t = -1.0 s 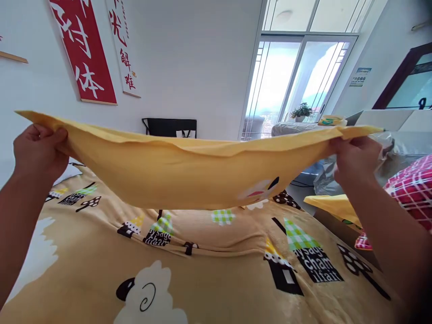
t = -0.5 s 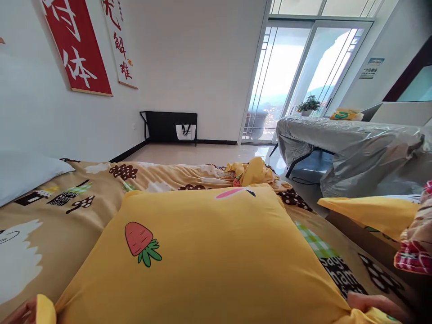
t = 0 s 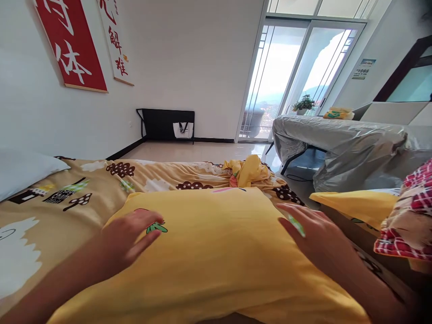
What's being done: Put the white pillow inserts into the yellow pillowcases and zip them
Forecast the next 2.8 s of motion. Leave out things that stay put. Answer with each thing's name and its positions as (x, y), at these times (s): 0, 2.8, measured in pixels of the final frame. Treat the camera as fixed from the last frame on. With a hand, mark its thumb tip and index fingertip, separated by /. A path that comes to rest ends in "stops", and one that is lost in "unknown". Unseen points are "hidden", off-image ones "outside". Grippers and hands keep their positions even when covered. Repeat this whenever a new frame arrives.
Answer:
left hand: (158, 234)/(165, 226) (162, 197)/(166, 191)
right hand: (279, 219)/(274, 207) (214, 200)/(214, 197)

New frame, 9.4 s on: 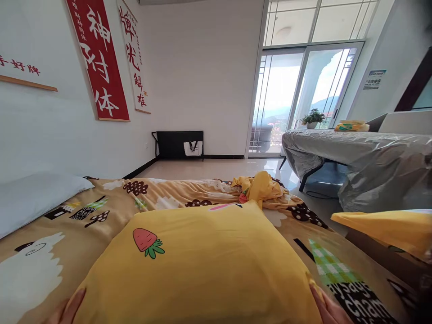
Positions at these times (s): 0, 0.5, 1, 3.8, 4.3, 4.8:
empty yellow zippered pillowcase: (258, 187) (258, 187) (258, 187) (258, 187) (258, 187) (255, 195)

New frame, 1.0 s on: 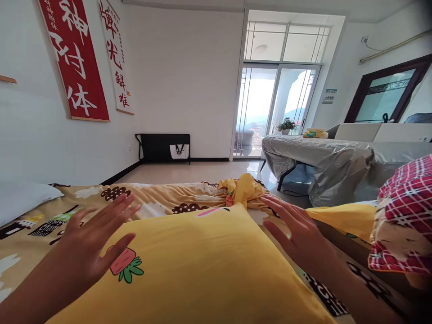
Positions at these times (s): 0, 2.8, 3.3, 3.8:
left hand: (142, 219)/(150, 194) (242, 169)/(233, 164) (205, 202)/(203, 197) (205, 279)/(207, 263)

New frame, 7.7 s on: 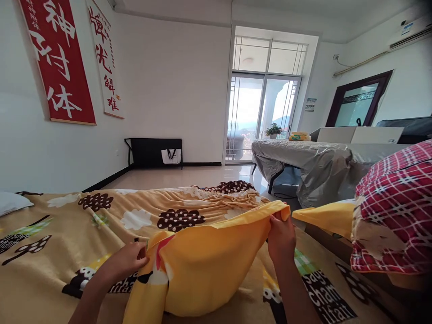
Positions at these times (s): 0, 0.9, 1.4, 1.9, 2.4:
empty yellow zippered pillowcase: (206, 261) (206, 261) (203, 250) (214, 272) (206, 256)
left hand: (147, 256)/(142, 261) (147, 258)/(144, 263) (99, 224)/(102, 217) (131, 268)/(138, 262) (118, 222)/(116, 224)
right hand: (272, 214)/(278, 201) (272, 215)/(276, 204) (274, 214)/(292, 201) unknown

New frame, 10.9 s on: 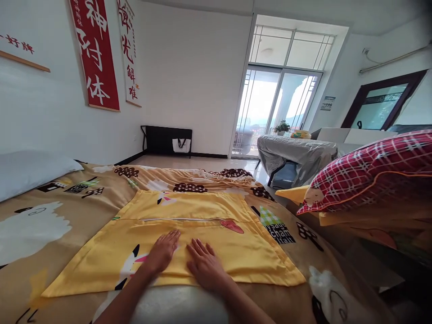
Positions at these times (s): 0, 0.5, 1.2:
left hand: (175, 245)/(180, 233) (167, 259)/(177, 250) (166, 240)/(170, 225)
right hand: (189, 262)/(188, 246) (206, 252)/(202, 246) (213, 227)/(210, 221)

